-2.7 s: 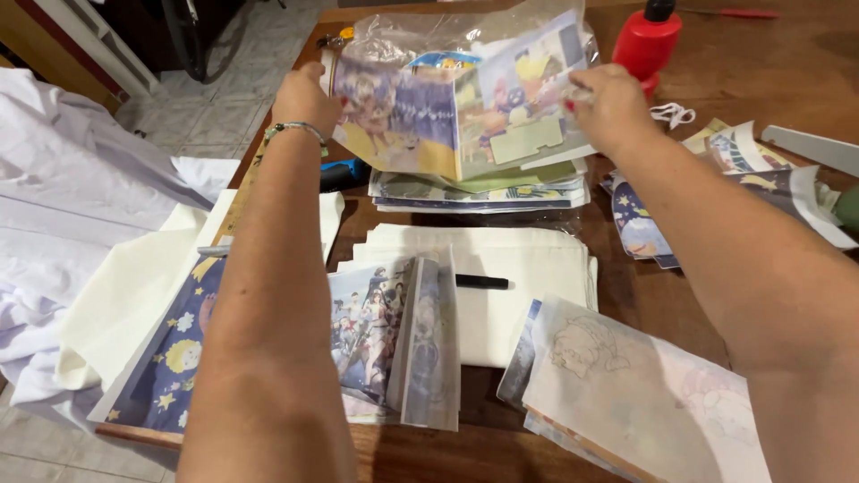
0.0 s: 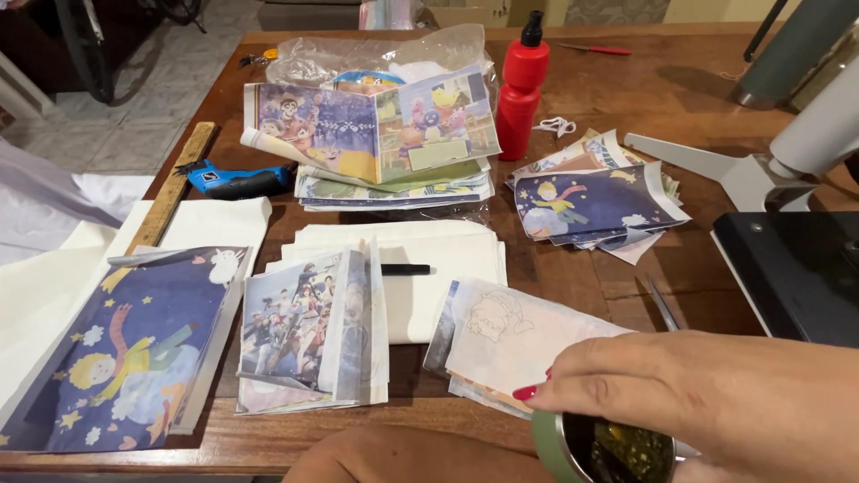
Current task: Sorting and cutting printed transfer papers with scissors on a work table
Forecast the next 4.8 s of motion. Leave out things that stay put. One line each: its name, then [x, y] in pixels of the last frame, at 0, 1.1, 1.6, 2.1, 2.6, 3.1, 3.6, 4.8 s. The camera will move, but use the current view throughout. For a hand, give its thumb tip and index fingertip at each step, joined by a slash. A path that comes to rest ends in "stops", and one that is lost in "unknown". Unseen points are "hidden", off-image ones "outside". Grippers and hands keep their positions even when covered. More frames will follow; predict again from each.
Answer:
green mate cup with metal straw: [604, 445] [589, 460] outside [643, 425] [723, 170] [712, 195] [704, 191] [704, 191]
right hand: outside/[531, 397] outside/[542, 480] outside [670, 461]/[576, 380] [719, 197]/[736, 112] [704, 209]/[735, 143] [713, 190]/[730, 134] [706, 432]/[677, 375]

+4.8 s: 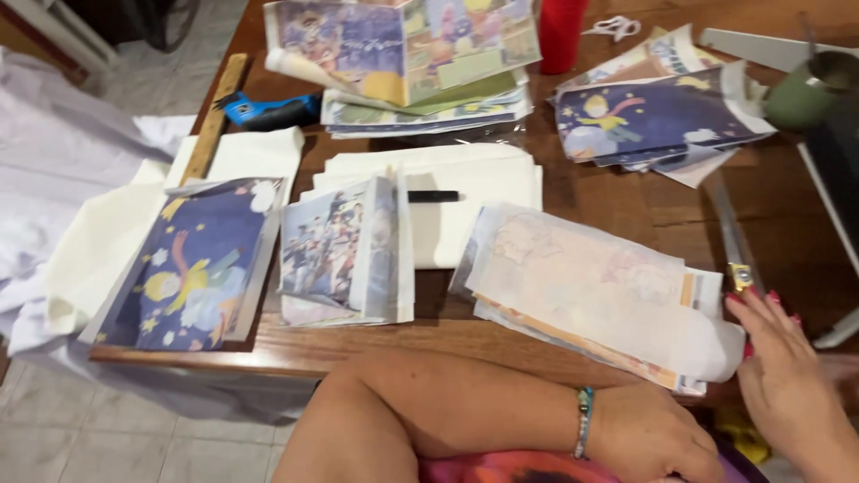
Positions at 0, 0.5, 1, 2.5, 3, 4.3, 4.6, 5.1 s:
pale pink mermaid cat transfer sheet: [585, 284] [585, 284] [585, 284] [585, 284] [585, 284] [585, 284] [607, 295] [605, 308]
left hand: outside [691, 473]/[704, 462] [684, 469]/[692, 469] outside/[676, 473] outside/[682, 482] [728, 481]/[687, 466] [579, 342]/[597, 267] [526, 340]/[522, 271]
right hand: [759, 361]/[733, 303] [740, 329]/[724, 286] [734, 322]/[726, 295] [731, 326]/[732, 300] [732, 324]/[737, 299] [703, 393]/[689, 338] [694, 401]/[688, 343] [716, 414]/[709, 373]

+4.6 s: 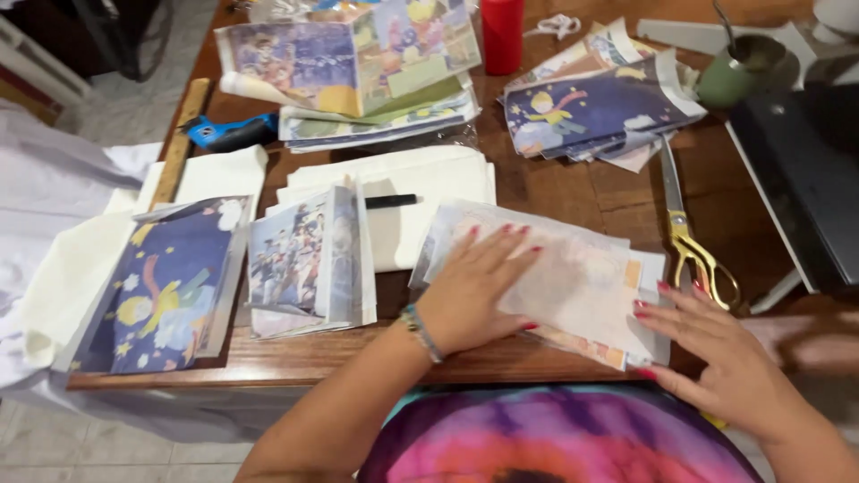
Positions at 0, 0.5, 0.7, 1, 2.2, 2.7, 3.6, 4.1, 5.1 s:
pale pink mermaid cat transfer sheet: [557, 279] [557, 291] [554, 290] [574, 284] [515, 231] [511, 239] [527, 207] [535, 213] [539, 194]
left hand: [534, 327]/[543, 254] [487, 330]/[477, 264] [485, 330]/[477, 265] [478, 312]/[478, 271] [422, 247]/[400, 203] [425, 246]/[407, 201] [420, 236]/[395, 192] [429, 240]/[410, 198] [418, 233]/[400, 193]
right hand: [650, 374]/[638, 318] [669, 384]/[658, 345] [710, 349]/[680, 332] [754, 290]/[740, 283] [648, 196]/[652, 185] [629, 206]/[629, 182] [674, 160]/[690, 142] [676, 161]/[697, 141] [689, 159]/[714, 136]

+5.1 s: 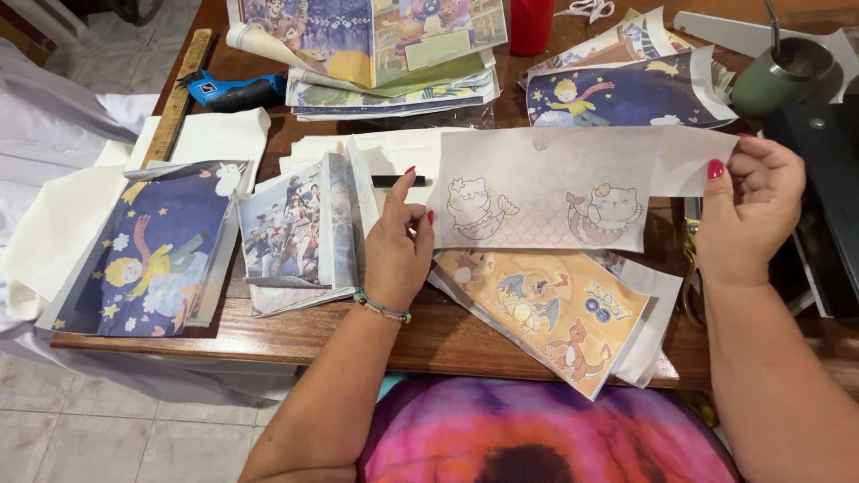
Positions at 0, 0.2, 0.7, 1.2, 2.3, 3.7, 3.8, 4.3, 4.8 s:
pale pink mermaid cat transfer sheet: [553, 188] [554, 184] [549, 187] [544, 187] [498, 173] stops
orange Pokémon Go transfer sheet: [544, 305] [544, 305] [544, 305] [544, 305] [544, 305] [601, 281] stops
left hand: [424, 218]/[409, 174] [423, 219]/[405, 172] [424, 220]/[406, 173] [423, 219]/[407, 173] [388, 196]/[364, 156] [464, 296]/[478, 276] [470, 283]/[468, 251] [494, 254]/[481, 252] [486, 252]/[491, 249]
right hand: [716, 166]/[747, 145] [719, 165]/[751, 145] [713, 166]/[745, 149] [699, 167]/[735, 150] [616, 317]/[607, 288] [712, 260]/[719, 251] [711, 259]/[719, 250] [714, 253]/[726, 247] [710, 251]/[720, 243]

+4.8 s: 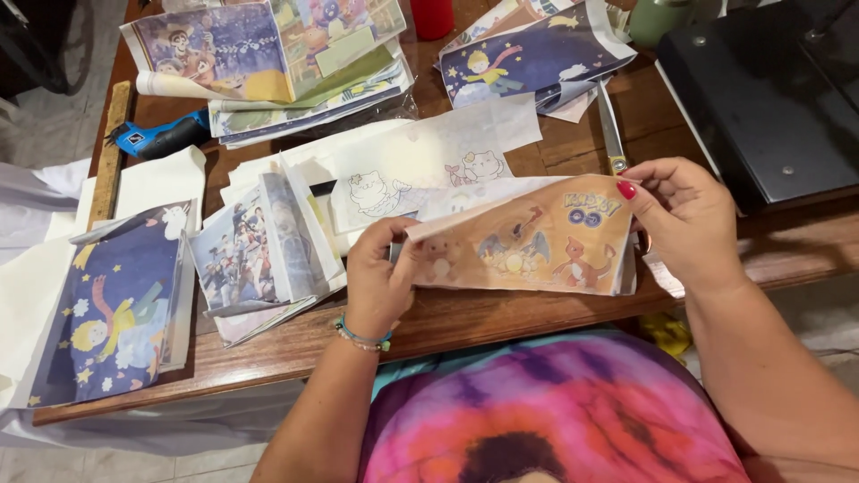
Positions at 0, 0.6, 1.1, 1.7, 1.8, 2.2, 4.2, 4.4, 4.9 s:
orange Pokémon Go transfer sheet: [517, 239] [423, 167] [363, 220] [329, 273] [324, 280] [333, 281] [340, 286] [334, 285] [334, 274]
gold-handled scissors: [616, 158] [616, 158] [616, 158] [616, 158] [616, 158] [616, 158] [688, 307] [605, 336] [525, 328]
left hand: [416, 236]/[422, 231] [245, 189]/[254, 184] [231, 247]/[244, 241] [232, 297]/[237, 291] [239, 305]/[242, 301] [254, 316]/[238, 308] [267, 305]/[269, 309] [259, 303]/[266, 298] [236, 305]/[241, 297]
right hand: [622, 186]/[630, 176] [556, 282]/[563, 169] [520, 204]/[497, 153] [508, 256]/[480, 209] [516, 229]/[491, 189] [610, 125]/[600, 120] [711, 316]/[678, 325] [672, 384]/[638, 326] [582, 366]/[539, 337]

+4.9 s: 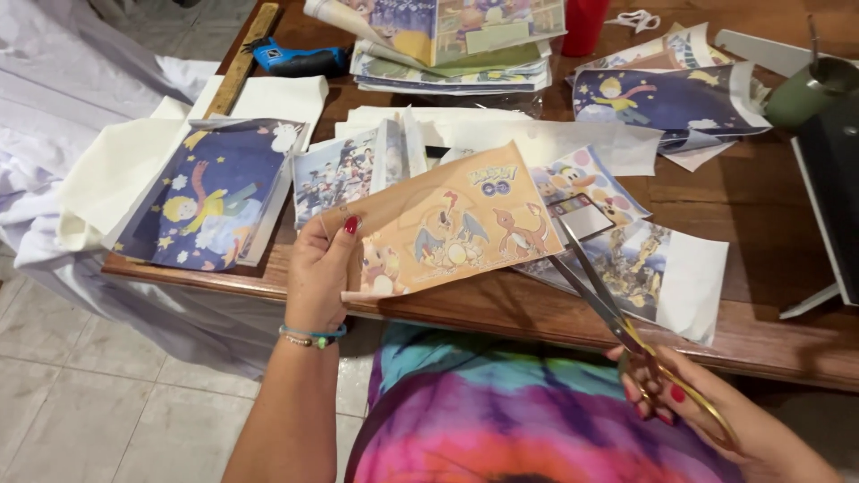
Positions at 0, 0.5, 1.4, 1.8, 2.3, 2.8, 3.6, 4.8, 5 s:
orange Pokémon Go transfer sheet: [450, 225] [461, 237] [462, 227] [462, 227] [462, 224] [464, 224] [470, 224] [485, 235] [488, 237]
gold-handled scissors: [627, 333] [616, 312] [612, 306] [610, 305] [607, 308] [610, 304] [619, 299] [626, 293] [632, 288]
left hand: [352, 222]/[355, 218] [362, 233]/[362, 227] [361, 223]/[361, 216] [362, 221]/[363, 214] [361, 222]/[362, 212] [365, 224]/[366, 212] [370, 227]/[368, 221] [380, 230]/[379, 223] [389, 233]/[389, 227]
right hand: [664, 390]/[611, 355] [631, 368]/[602, 328] [628, 370]/[601, 321] [626, 371]/[603, 320] [621, 375]/[600, 325] [626, 368]/[602, 324] [633, 364]/[608, 323] [630, 355]/[615, 322] [636, 346]/[616, 314]

